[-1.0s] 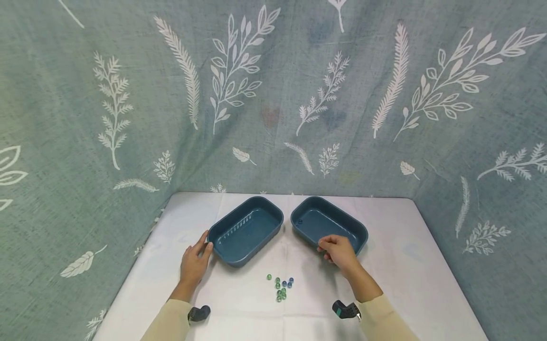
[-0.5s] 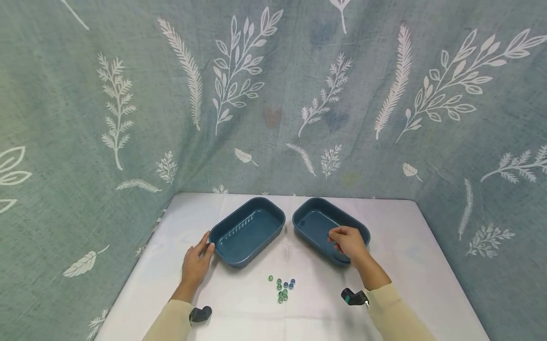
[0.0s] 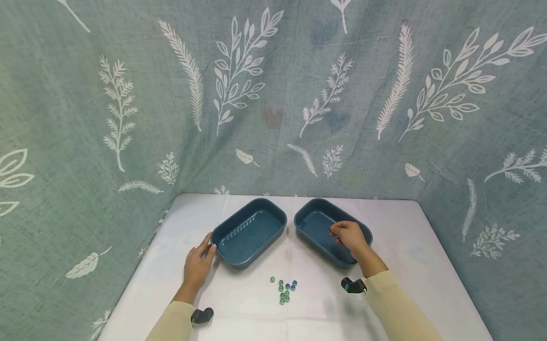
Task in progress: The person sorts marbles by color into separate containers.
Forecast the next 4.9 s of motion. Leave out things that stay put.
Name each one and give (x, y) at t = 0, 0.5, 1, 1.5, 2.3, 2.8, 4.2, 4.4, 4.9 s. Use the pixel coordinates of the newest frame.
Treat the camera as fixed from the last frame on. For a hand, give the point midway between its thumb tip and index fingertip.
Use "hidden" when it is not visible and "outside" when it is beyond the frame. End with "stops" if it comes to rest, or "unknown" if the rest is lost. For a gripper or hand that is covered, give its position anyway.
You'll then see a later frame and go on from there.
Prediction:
right hand: (321, 227) (318, 228) (321, 231) (323, 235) (323, 234) (323, 234) (306, 256) (301, 264) (294, 271)

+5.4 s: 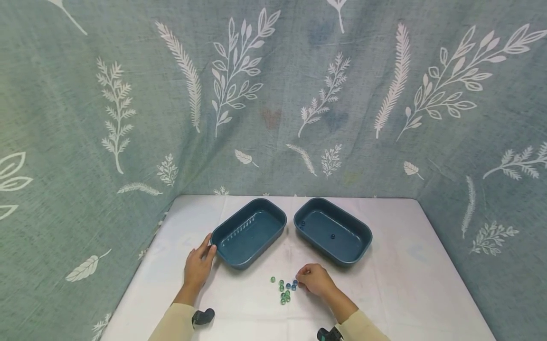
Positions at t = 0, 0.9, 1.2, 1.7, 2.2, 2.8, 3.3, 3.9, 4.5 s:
blue glass marble: (296, 282) (295, 283) (295, 283) (293, 284) (294, 284) (295, 284) (298, 279) (307, 260) (322, 244)
right hand: (287, 275) (284, 280) (285, 279) (282, 281) (283, 280) (284, 280) (288, 273) (296, 256) (310, 237)

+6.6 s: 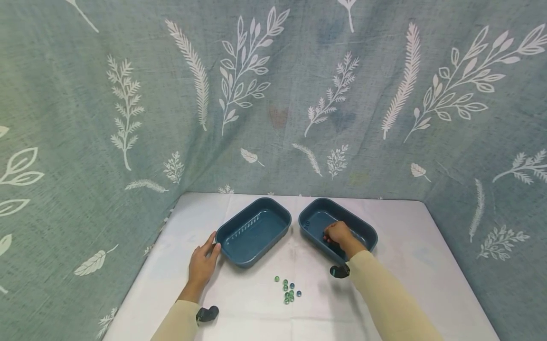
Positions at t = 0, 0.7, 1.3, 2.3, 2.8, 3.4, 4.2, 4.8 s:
blue glass marble: (299, 293) (299, 293) (299, 293) (299, 293) (299, 293) (299, 293) (311, 287) (338, 258)
right hand: (314, 232) (314, 233) (316, 231) (304, 255) (293, 282) (287, 290) (300, 282) (327, 252)

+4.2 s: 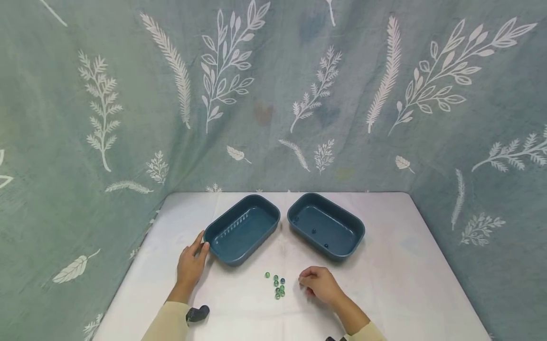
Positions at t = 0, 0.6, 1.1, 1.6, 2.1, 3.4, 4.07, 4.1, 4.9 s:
blue glass marble: (301, 282) (326, 252) (331, 233) (328, 229) (324, 229) (322, 227) (322, 225) (322, 225) (312, 214)
right hand: (290, 278) (316, 247) (320, 229) (317, 225) (315, 224) (313, 226) (314, 223) (314, 223) (315, 231)

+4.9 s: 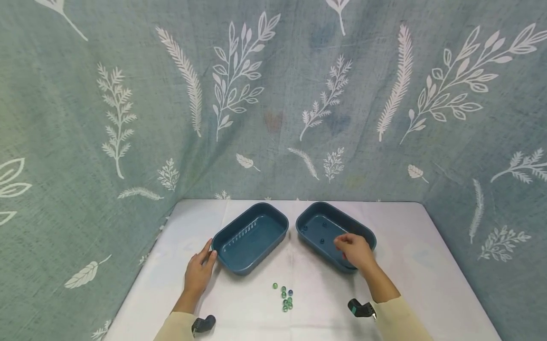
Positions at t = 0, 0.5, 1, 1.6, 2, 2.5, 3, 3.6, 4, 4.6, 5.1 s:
blue glass marble: (291, 293) (291, 293) (291, 293) (291, 293) (291, 293) (291, 291) (289, 292) (292, 292) (295, 292) (305, 281) (314, 259)
right hand: (324, 240) (312, 259) (297, 278) (283, 286) (281, 286) (280, 286) (279, 290) (281, 289) (284, 288) (293, 275) (304, 254)

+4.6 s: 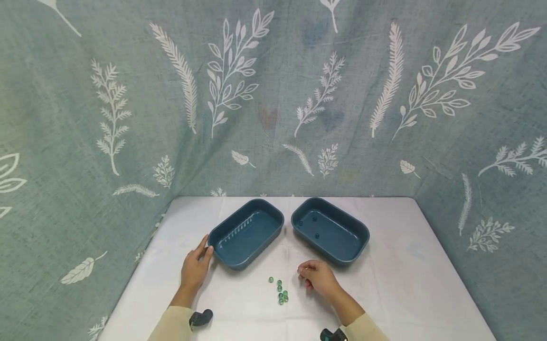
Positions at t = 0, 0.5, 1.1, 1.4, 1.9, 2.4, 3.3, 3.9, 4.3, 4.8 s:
blue glass marble: (300, 275) (309, 253) (319, 239) (325, 233) (330, 230) (328, 229) (324, 230) stops
right hand: (288, 269) (299, 249) (308, 233) (315, 227) (321, 224) (318, 222) (313, 225) stops

